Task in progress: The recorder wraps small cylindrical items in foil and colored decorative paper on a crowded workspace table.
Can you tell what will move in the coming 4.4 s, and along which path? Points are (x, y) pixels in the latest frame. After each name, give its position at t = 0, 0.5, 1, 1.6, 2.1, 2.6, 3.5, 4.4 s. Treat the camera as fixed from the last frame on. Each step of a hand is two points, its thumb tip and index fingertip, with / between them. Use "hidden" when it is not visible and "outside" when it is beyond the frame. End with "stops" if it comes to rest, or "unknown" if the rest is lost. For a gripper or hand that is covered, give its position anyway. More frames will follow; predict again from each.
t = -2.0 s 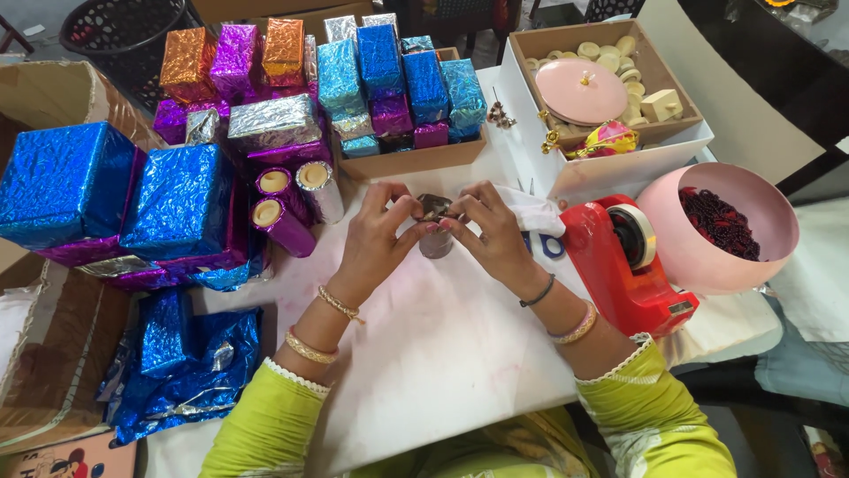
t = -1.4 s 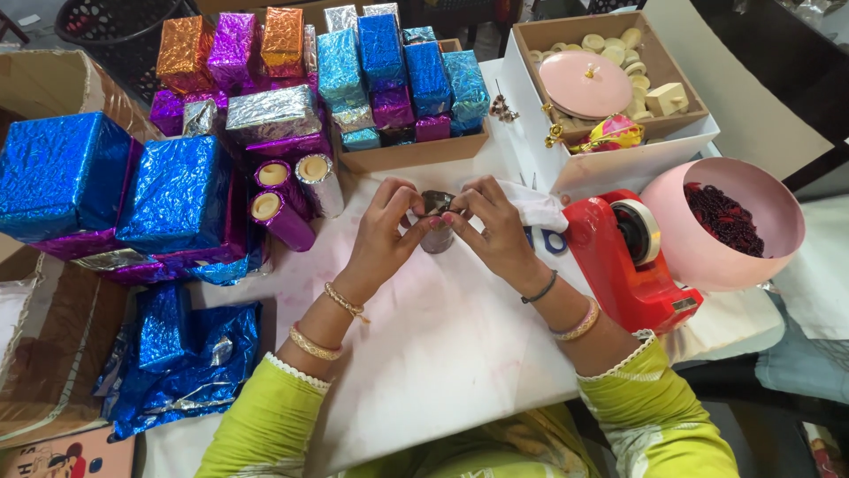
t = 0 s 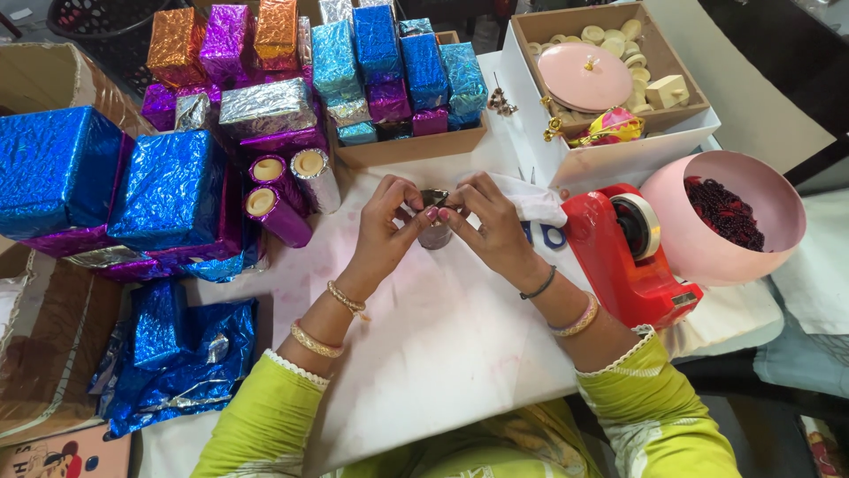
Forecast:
left hand: (434, 211)/(420, 206) (437, 214)/(420, 198) (439, 217)/(416, 168) (416, 219)/(409, 197) (423, 215)/(419, 199) (433, 232)/(432, 216) (433, 236)/(433, 217) (435, 231)/(434, 205)
right hand: (443, 214)/(453, 205) (445, 210)/(456, 201) (452, 206)/(463, 191) (443, 220)/(453, 192) (439, 219)/(440, 195) (440, 218)/(445, 205) (452, 210)/(450, 190) (442, 212)/(446, 206)

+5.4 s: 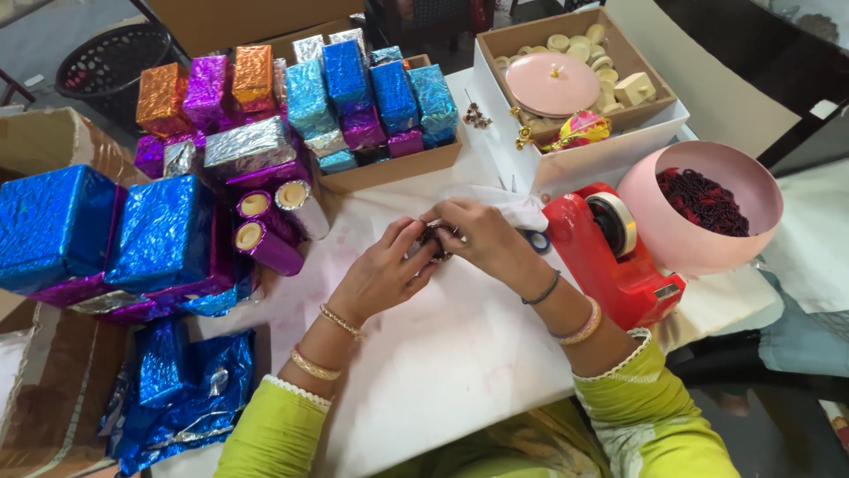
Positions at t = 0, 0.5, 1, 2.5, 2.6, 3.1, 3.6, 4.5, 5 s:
left hand: (431, 266)/(434, 244) (430, 267)/(437, 244) (427, 268)/(435, 245) (416, 255)/(413, 214) (415, 254)/(411, 212) (418, 255)/(414, 215) (415, 253)/(415, 220) stops
right hand: (440, 228)/(432, 218) (450, 232)/(443, 218) (441, 235)/(445, 223) (429, 240)/(430, 224) stops

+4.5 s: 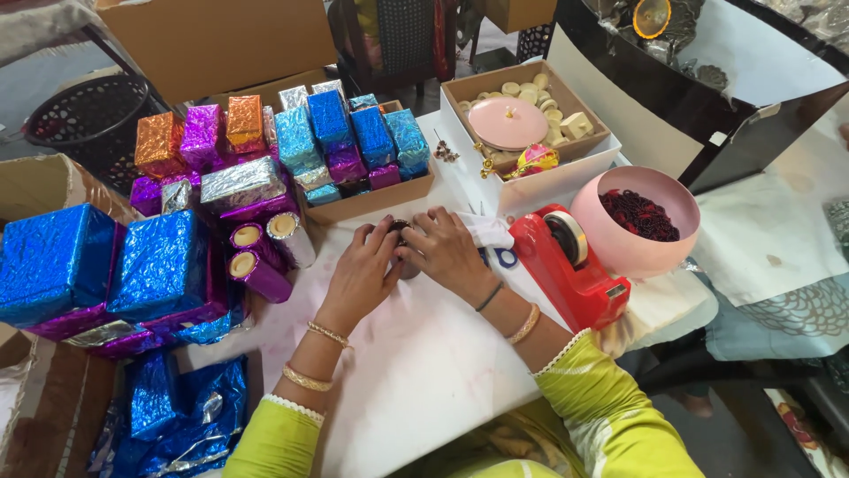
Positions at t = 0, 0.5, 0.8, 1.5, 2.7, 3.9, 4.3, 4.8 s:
brown foil-wrapped cylinder: (403, 250) (405, 252) (406, 255) (412, 256) (422, 261) (433, 265) (427, 262) (410, 256)
left hand: (399, 265)/(398, 233) (398, 262)/(396, 239) (388, 263)/(381, 218) (395, 243)/(384, 236) (407, 245)/(401, 226) (412, 258)/(394, 229) (409, 257)/(390, 228) (398, 236)/(392, 227)
right hand: (400, 253)/(407, 234) (405, 254)/(408, 232) (404, 256)/(413, 234) (408, 259)/(412, 237) (408, 262)/(413, 235) (414, 258)/(411, 224) (414, 258)/(410, 223) (411, 266)/(414, 226)

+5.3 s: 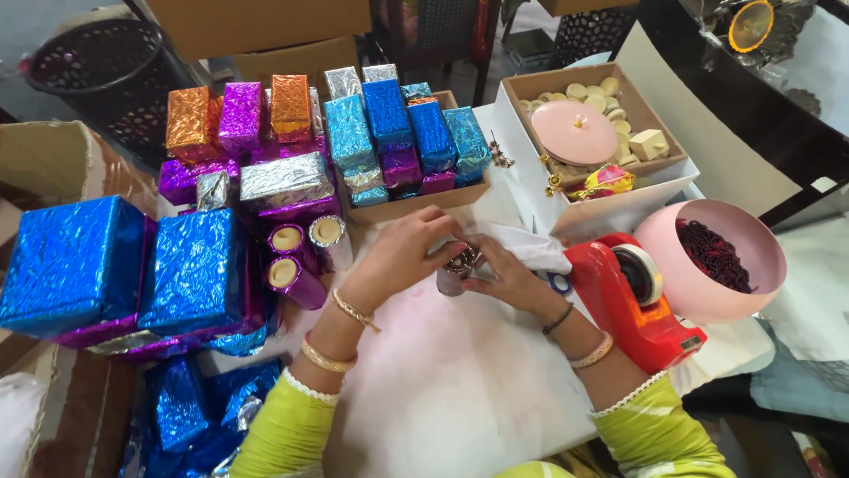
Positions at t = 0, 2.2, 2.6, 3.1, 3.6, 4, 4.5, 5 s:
brown foil-wrapped cylinder: (456, 268) (511, 316) (511, 316) (478, 272) (478, 270) (476, 273) (472, 275) (470, 277)
small round wooden lid: hidden hidden hidden hidden hidden (627, 84) (480, 250) (474, 263)
left hand: (459, 249)/(455, 238) outside (467, 370)/(474, 341) (466, 283)/(471, 251) (467, 280)/(472, 244) (466, 281)/(468, 246) (465, 281)/(459, 239) (467, 281)/(458, 240)
right hand: (463, 285)/(461, 240) (690, 131)/(698, 128) (648, 121)/(648, 114) (623, 131)/(624, 122) (618, 138)/(627, 125) (630, 88)/(639, 79) (484, 260)/(479, 235) (481, 269)/(469, 245)

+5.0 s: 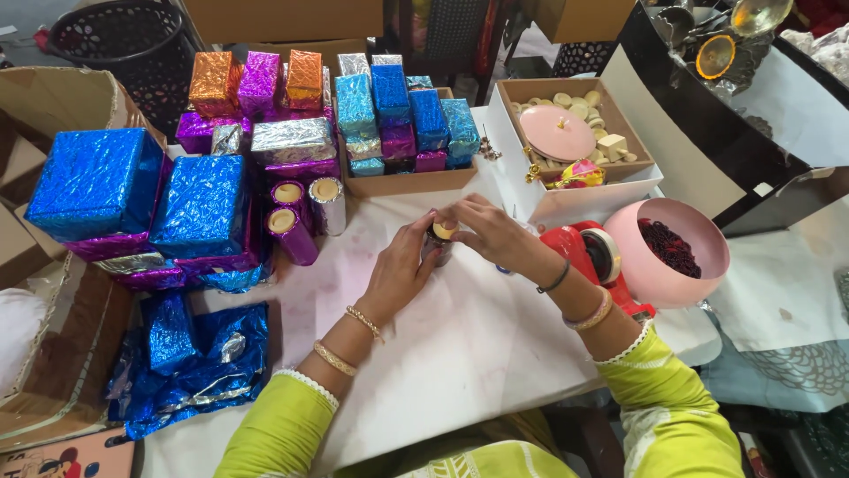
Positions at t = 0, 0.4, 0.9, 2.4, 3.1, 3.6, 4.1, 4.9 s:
brown foil-wrapped cylinder: (439, 244) (438, 245) (437, 244) (350, 204) (335, 211) stops
small round wooden lid: (443, 230) (441, 232) (442, 234) (346, 185) (332, 194) stops
left hand: (437, 252)/(431, 212) (439, 254)/(427, 209) (439, 254)/(425, 207) (470, 343)/(459, 333) (468, 338)/(458, 330) (461, 327)/(463, 316) (384, 386)/(378, 371) outside
right hand: (450, 239)/(440, 214) (451, 237)/(439, 221) (453, 236)/(439, 216) (362, 216)/(360, 184) (397, 221)/(404, 217) (409, 236)/(414, 238) (407, 236)/(410, 235) (388, 229)/(393, 225)

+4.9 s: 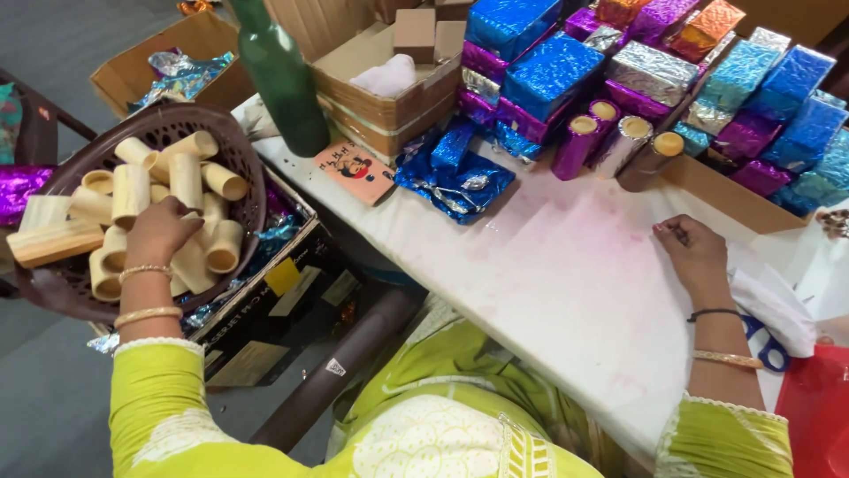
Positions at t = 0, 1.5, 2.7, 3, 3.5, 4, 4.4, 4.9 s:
crumpled light blue foil: (276, 239) (276, 239) (259, 198) (264, 188) (267, 176) (262, 192) (284, 198) (298, 184)
left hand: (202, 219)/(183, 211) (658, 243)/(650, 215) (251, 182)/(241, 178) (254, 159)/(243, 161) (260, 180)/(257, 170) (299, 209)/(299, 196) (270, 219)/(239, 177) (218, 218)/(213, 208)
right hand: (657, 230)/(663, 231) (605, 260)/(616, 225) (658, 233)/(674, 211) (660, 235)/(677, 206) (694, 260)/(724, 261) (411, 235)/(402, 188) (331, 203)/(312, 188) (351, 166)/(350, 154)

